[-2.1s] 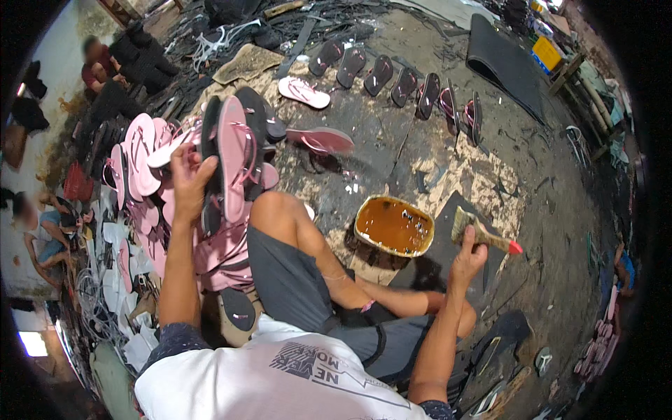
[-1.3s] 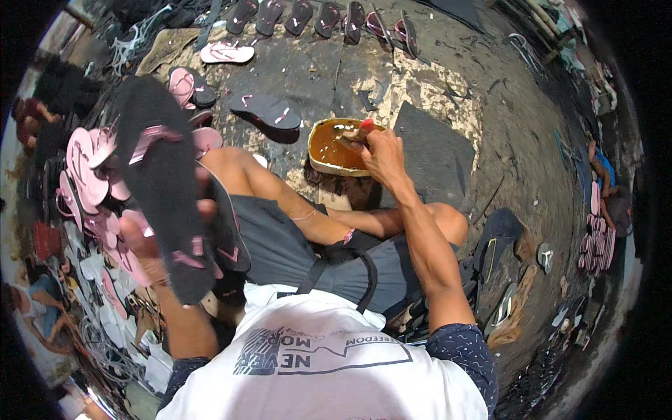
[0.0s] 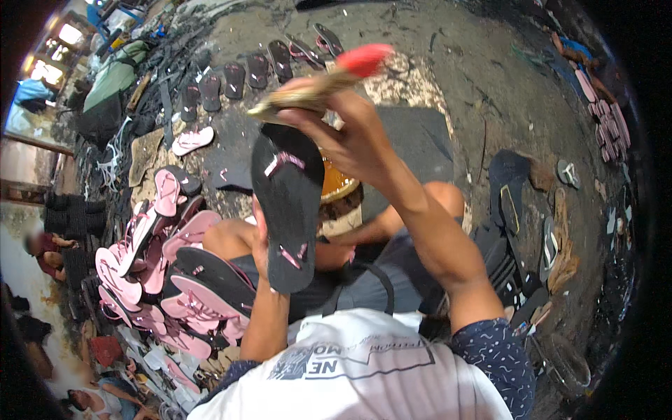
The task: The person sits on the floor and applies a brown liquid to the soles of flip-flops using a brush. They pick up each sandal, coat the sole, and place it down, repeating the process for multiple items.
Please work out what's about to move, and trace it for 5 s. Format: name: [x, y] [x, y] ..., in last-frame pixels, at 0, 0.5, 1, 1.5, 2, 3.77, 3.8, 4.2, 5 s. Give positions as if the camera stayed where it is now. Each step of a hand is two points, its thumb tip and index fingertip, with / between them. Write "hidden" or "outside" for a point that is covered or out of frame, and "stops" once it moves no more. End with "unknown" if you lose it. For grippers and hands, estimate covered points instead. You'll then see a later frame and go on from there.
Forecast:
red-tipped wooden brush: [318, 86] [311, 214] [426, 119] [441, 111] [443, 119] [414, 115] [405, 115] [383, 95] [541, 160]
pink flip-flop with black sole: [288, 205] [263, 157] [277, 127] [304, 111] [356, 45] [360, 38] stops
pink flip-flop with black sole: [192, 141] [192, 141] [192, 141] [192, 141] [192, 141] [95, 162] [88, 175] [91, 205] [512, 95]
left hand: [250, 220]/[263, 189] [236, 167]/[239, 142] [251, 128]/[274, 122] [295, 120]/[293, 118] [355, 54]/[349, 56] [93, 172]/[99, 158] [88, 181]/[95, 162] [88, 206]/[98, 183] [499, 87]/[507, 75]
right hand: [296, 118]/[295, 102] [292, 230]/[286, 211] [390, 127]/[396, 112] [424, 106]/[425, 103] [427, 114]/[427, 113] [404, 116]/[402, 123] [399, 115]/[396, 122] [368, 97]/[358, 99] [537, 163]/[522, 155]

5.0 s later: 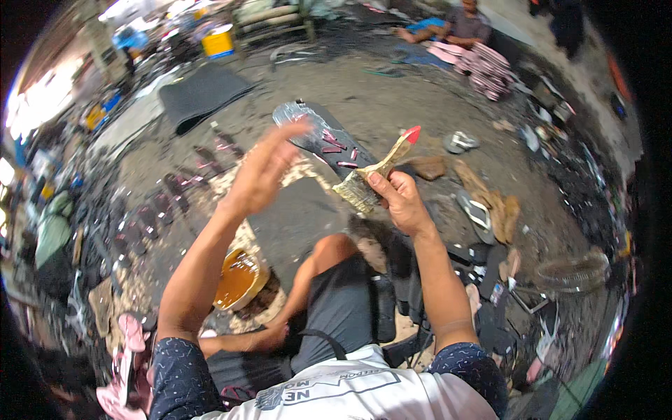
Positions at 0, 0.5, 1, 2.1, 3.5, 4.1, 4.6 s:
red-tipped wooden brush: [378, 170] [494, 232] [309, 232] [235, 246] [219, 300] [202, 297] [314, 202]
pink flip-flop with black sole: [326, 139] [460, 190] [250, 188] [183, 343] [180, 300] [153, 283] [151, 291]
left hand: [287, 156]/[301, 134] [413, 151]/[412, 124] [252, 213]/[246, 191] [171, 350]/[184, 331] [166, 313]/[176, 288] [136, 292]/[143, 273] [142, 289]/[146, 296]
right hand: [372, 177]/[360, 179] [488, 234]/[478, 229] [322, 222]/[298, 228] [234, 265]/[228, 254] [213, 320]/[203, 309] [204, 310]/[196, 300] [301, 217]/[310, 210]

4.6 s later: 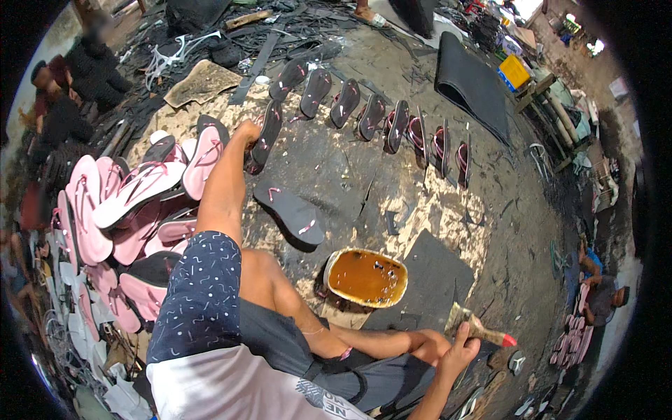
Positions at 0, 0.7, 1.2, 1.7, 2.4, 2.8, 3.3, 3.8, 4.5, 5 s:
red-tipped wooden brush: [479, 329] [467, 297] [376, 261] [472, 289] [453, 299] [417, 311] [421, 256] [475, 317] [469, 310] [381, 263]
pink flip-flop with black sole: [203, 161] [210, 155] [223, 287] [329, 307] [348, 328] [358, 309] [382, 308] [274, 117] [289, 146] [289, 146]
pink flip-flop with black sole: [289, 213] [289, 213] [289, 213] [289, 213] [289, 213] [289, 213] [289, 213] [289, 213] [297, 219] [249, 305]
left hand: [259, 124]/[252, 130] [212, 169]/[205, 127] [215, 304]/[210, 271] [277, 283]/[313, 285] [301, 311]/[326, 285] [319, 278]/[346, 261] [350, 264]/[387, 262] [269, 112]/[278, 120] [276, 208]/[303, 196] [202, 280]/[201, 258]
right hand: [464, 325]/[466, 320] [452, 294]/[455, 283] [378, 272]/[385, 264] [449, 286]/[444, 276] [430, 305]/[435, 286] [384, 320]/[395, 308] [370, 291]/[382, 275] [462, 313]/[466, 304] [459, 306]/[464, 297] [378, 270]/[386, 265]

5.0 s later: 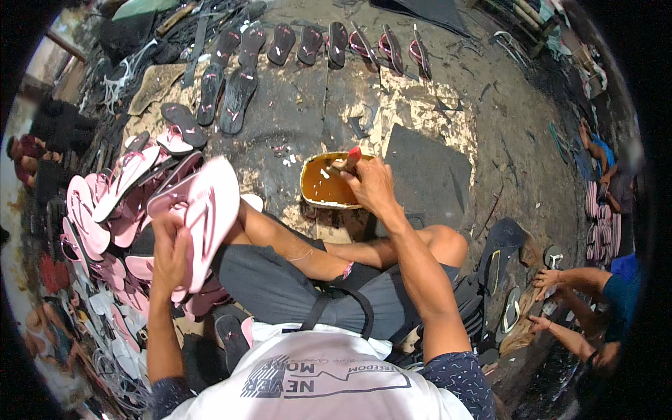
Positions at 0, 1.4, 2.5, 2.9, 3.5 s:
red-tipped wooden brush: [348, 162] [420, 127] [470, 166] [496, 215] [480, 184]
pink flip-flop with black sole: [206, 223] [307, 251] [174, 130] [257, 92] [251, 102]
left hand: [181, 231]/[175, 211] [243, 216]/[274, 183] [168, 110]/[192, 97] [250, 91]/[256, 97] [153, 152]/[135, 143]
right hand: [347, 169]/[354, 163] [375, 131]/[380, 114] [433, 174]/[443, 151] [479, 213]/[481, 206] [465, 179]/[458, 193]

